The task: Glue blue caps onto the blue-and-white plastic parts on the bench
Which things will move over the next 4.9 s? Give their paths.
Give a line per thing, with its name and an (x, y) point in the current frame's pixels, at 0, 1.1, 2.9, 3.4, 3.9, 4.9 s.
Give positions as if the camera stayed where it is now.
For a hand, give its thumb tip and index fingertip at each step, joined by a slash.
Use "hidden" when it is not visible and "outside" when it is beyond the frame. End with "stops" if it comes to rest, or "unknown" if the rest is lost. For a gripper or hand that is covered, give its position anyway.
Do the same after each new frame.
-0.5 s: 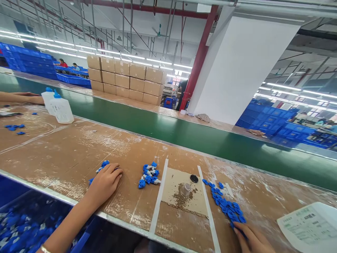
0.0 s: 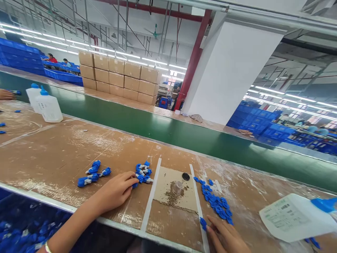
blue-and-white plastic part: (135, 184) (148, 195) (124, 185) (105, 170) stops
blue-and-white plastic part: hidden hidden hidden (148, 181) (152, 185) (152, 197)
small blue cap: (203, 223) (183, 188) hidden hidden hidden hidden
left hand: (130, 186)/(141, 183) (149, 192)/(151, 189) (127, 186)/(131, 183) (131, 179)/(136, 175) (149, 187)/(152, 184) (149, 199)/(154, 196)
right hand: (213, 228)/(210, 216) (184, 194)/(183, 181) (220, 234)/(221, 223) unknown

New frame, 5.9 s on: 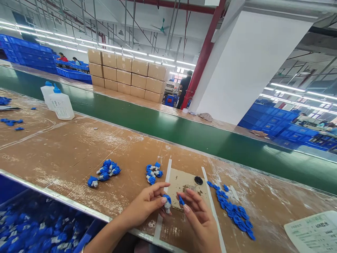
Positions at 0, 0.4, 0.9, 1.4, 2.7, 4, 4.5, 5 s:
blue-and-white plastic part: (167, 202) (167, 204) (155, 191) hidden (121, 156) stops
blue-and-white plastic part: hidden hidden hidden hidden (165, 195) (165, 201) (142, 174) (133, 171)
small blue cap: (181, 200) (171, 202) hidden hidden hidden hidden hidden hidden
small blue cap: (210, 184) (210, 184) (210, 184) (209, 182) (201, 197) (170, 204) hidden hidden
left hand: (169, 199)/(172, 187) (169, 200)/(171, 185) (160, 195)/(163, 183) (133, 165)/(141, 161) (168, 201)/(168, 187) (170, 207)/(172, 189) (145, 177)/(149, 172) (138, 174)/(145, 169)
right hand: (187, 206)/(187, 192) (175, 208)/(177, 194) (179, 212)/(180, 198) (204, 179)/(206, 180) (203, 200)/(202, 188) (168, 211)/(171, 195) (231, 210)/(227, 205) (235, 216)/(229, 209)

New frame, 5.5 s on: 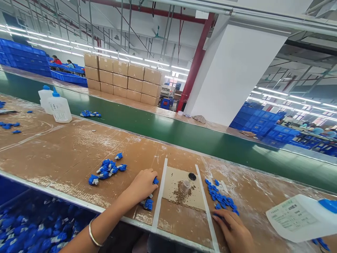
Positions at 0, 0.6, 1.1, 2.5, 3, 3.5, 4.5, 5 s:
blue-and-white plastic part: (155, 181) (155, 174) (155, 174) (166, 188) (163, 188) (141, 171) (129, 171) (129, 171)
small blue cap: hidden (219, 206) (219, 206) (175, 191) (166, 191) hidden hidden hidden
left hand: (155, 185)/(158, 181) (156, 177)/(158, 170) (156, 177)/(157, 170) (167, 195)/(168, 177) (167, 194)/(168, 180) (140, 172)/(145, 168) (142, 194)/(154, 187) (147, 178)/(149, 173)
right hand: (217, 217)/(214, 213) (222, 222)/(219, 216) (222, 218)/(218, 213) (178, 194)/(180, 181) (165, 200)/(167, 186) (218, 203)/(216, 204) unknown

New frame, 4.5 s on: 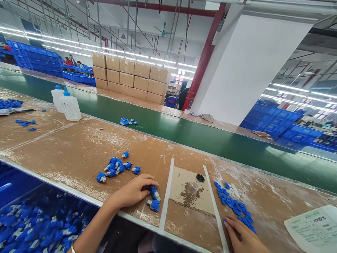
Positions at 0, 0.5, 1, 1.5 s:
blue-and-white plastic part: (152, 188) (152, 176) (159, 177) (160, 184)
small blue cap: hidden (227, 220) (197, 187) (184, 190)
left hand: (149, 193)/(161, 186) (154, 178)/(156, 172) (161, 175)/(163, 171) (162, 180)/(164, 174)

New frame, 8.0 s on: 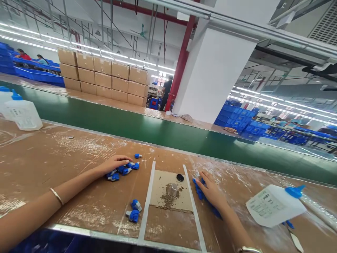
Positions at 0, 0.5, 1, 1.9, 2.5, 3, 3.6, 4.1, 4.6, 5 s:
blue-and-white plastic part: (138, 156) (136, 157) (139, 166) (140, 166) (140, 166) (144, 160) (141, 216) (144, 205) (145, 205) (151, 215)
small blue cap: hidden hidden hidden hidden hidden hidden (196, 200) (195, 196) (176, 189) (167, 207)
bunch of blue-and-white plastic parts: (121, 170) (127, 187) stops
left hand: (130, 162)/(134, 162) (135, 158)/(138, 155) (140, 168)/(145, 169) (141, 168)/(143, 166) (141, 169)/(144, 165) (146, 163)/(148, 159) (142, 221)/(144, 203) (146, 206)/(147, 199) (147, 205)/(146, 200) (151, 218)/(151, 202)
right hand: (197, 180)/(198, 172) (196, 192)/(192, 187) (196, 191)/(192, 191) (199, 194)/(196, 192) (202, 198)/(196, 197) (197, 192)/(193, 188) (199, 194)/(194, 195) (196, 194)/(193, 193) (178, 192)/(175, 180) (172, 209)/(172, 196)

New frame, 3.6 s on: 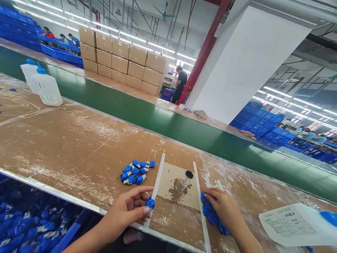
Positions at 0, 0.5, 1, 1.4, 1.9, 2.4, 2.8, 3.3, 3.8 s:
blue-and-white plastic part: (150, 204) (154, 194) (155, 194) (160, 205) (163, 208) (141, 187) (121, 177) (99, 165) (99, 165)
small blue cap: (203, 197) (202, 193) (185, 183) (176, 200) (167, 208) hidden hidden hidden hidden
small blue cap: hidden hidden hidden hidden hidden hidden (207, 208) (202, 216) (201, 215)
left hand: (150, 209)/(153, 192) (155, 195)/(156, 188) (157, 194)/(155, 189) (160, 208)/(160, 192) (163, 213)/(163, 196) (146, 191)/(145, 182) (121, 167)/(121, 159) (141, 210)/(147, 203) (144, 211)/(152, 207)
right hand: (208, 193)/(202, 192) (205, 192)/(200, 190) (186, 187)/(185, 175) (182, 204)/(182, 190) (171, 215)/(176, 200) (188, 215)/(189, 204) (207, 208)/(203, 204) (203, 216)/(201, 217) (199, 215)/(201, 209)

